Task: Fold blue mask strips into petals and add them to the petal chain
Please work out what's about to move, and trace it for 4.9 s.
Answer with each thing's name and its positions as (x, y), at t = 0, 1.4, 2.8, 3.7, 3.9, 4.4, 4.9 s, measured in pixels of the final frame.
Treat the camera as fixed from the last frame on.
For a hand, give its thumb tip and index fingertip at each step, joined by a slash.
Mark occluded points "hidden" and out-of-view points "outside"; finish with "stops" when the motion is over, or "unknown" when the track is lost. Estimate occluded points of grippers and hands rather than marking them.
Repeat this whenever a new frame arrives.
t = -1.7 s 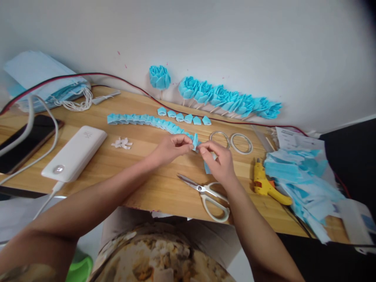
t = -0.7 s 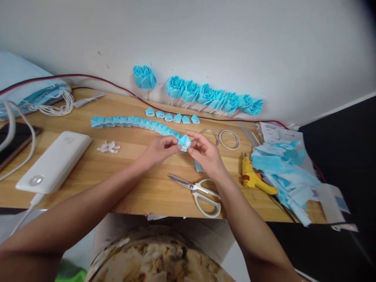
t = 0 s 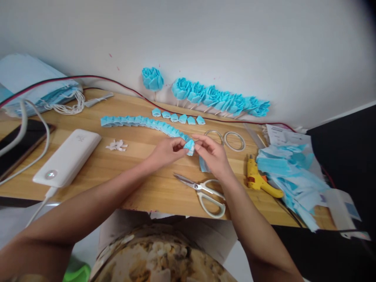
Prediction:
white-handled scissors: (203, 191) (203, 191) (215, 158) (210, 158) (210, 158) (242, 161) (248, 166)
folded blue mask petal: (189, 146) (190, 146) (208, 175) (205, 167) (202, 169) (194, 161) (196, 161)
left hand: (189, 150)/(184, 151) (188, 150)/(180, 152) (211, 181)/(204, 179) (207, 172)/(198, 172) (206, 175)/(199, 174) (197, 166)/(205, 164) (198, 164)/(199, 167)

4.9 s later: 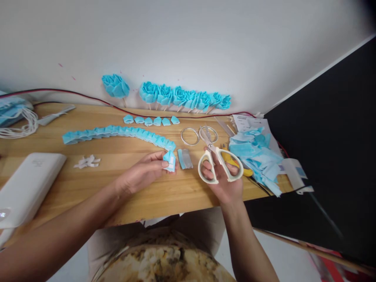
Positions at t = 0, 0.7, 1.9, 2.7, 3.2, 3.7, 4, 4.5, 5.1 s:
white-handled scissors: (215, 156) (208, 162) (208, 159) (192, 167) (169, 177) (172, 181) stops
folded blue mask petal: (169, 161) (167, 154) (167, 153) (160, 162) stops
left hand: (171, 164)/(173, 166) (169, 156)/(166, 159) (168, 155)/(164, 158) (166, 151)/(167, 151) (174, 160)/(164, 169) (178, 168)/(166, 175) stops
right hand: (228, 157)/(202, 149) (215, 167)/(198, 160) (212, 162)/(202, 157) (204, 168)/(189, 167) (186, 166)/(181, 165) (173, 163)/(174, 162) (173, 162)/(175, 166) stops

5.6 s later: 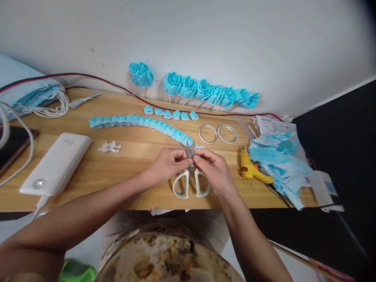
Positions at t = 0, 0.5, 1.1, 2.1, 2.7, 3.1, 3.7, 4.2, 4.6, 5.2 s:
white-handled scissors: (192, 173) (192, 176) (192, 176) (192, 174) (168, 156) (72, 111) (66, 106) (154, 133) (191, 143) (193, 144)
left hand: (195, 162)/(184, 168) (194, 165)/(184, 170) (194, 164)/(184, 170) (196, 160)/(187, 167) (181, 140)/(173, 147) (70, 69)/(75, 85) (63, 72)/(45, 78) (147, 107)/(153, 122) (184, 134)/(187, 143) (193, 141)/(189, 153)
right hand: (192, 156)/(192, 160) (194, 154)/(196, 164) (195, 151)/(196, 155) (212, 143)/(210, 150) (206, 142)/(204, 154) (134, 141)/(140, 151) (114, 149)/(108, 148) (180, 139)/(162, 135) (212, 143)/(207, 132) (210, 142)/(204, 137)

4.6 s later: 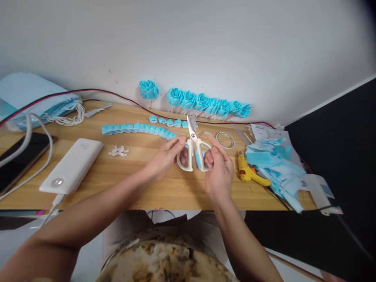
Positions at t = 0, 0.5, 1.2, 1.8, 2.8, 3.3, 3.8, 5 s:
white-handled scissors: (193, 146) (197, 146) (202, 147) (224, 135) (221, 149) (226, 154) stops
left hand: (187, 138)/(189, 146) (195, 143)/(192, 155) (190, 144)/(192, 146) (184, 142)/(186, 141) (180, 141)/(183, 141) (180, 142)/(184, 141) (179, 141)/(183, 141) (176, 137)/(180, 137)
right hand: (211, 146)/(207, 137) (210, 145)/(204, 141) (216, 145)/(208, 140) (228, 141)/(224, 129) (223, 154)/(220, 144) (225, 154)/(226, 148) (212, 144)/(207, 140) (187, 156)/(186, 157)

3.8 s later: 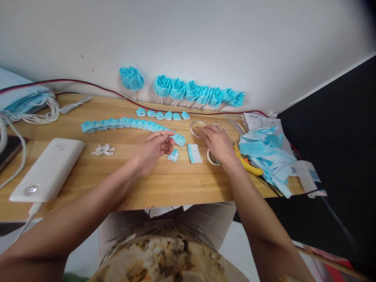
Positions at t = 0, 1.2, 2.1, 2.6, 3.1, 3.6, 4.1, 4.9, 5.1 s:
folded blue mask petal: (173, 156) (173, 156) (176, 142) (177, 138) (177, 139) (176, 138) (180, 140) (176, 141) (177, 140)
left hand: (168, 135)/(172, 135) (164, 131)/(168, 131) (175, 144)/(176, 134) (173, 140)/(171, 140) (170, 141)/(176, 135) (175, 139)/(170, 144) (175, 140)/(173, 145) stops
right hand: (205, 136)/(199, 132) (178, 150)/(178, 152) (181, 138)/(178, 131) (182, 138)/(179, 130) (187, 136)/(183, 141) (181, 140)/(179, 132) (183, 138)/(180, 129) stops

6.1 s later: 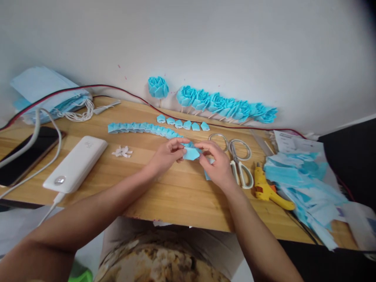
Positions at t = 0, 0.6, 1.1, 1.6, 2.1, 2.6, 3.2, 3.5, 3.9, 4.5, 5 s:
folded blue mask petal: (191, 153) (210, 138) (216, 126) (215, 128) (211, 128) stops
left hand: (188, 151)/(189, 143) (190, 152)/(189, 146) (187, 150)/(189, 149) (187, 150)/(189, 149) (188, 153)/(191, 153) stops
right hand: (201, 153)/(194, 148) (211, 139)/(212, 139) (218, 126)/(216, 124) (222, 126)/(216, 122) (214, 129)/(206, 128) (199, 127)/(190, 126) (179, 125)/(173, 120) (172, 124)/(167, 121) (175, 117)/(168, 118) (191, 116)/(183, 118) (179, 125)/(179, 125)

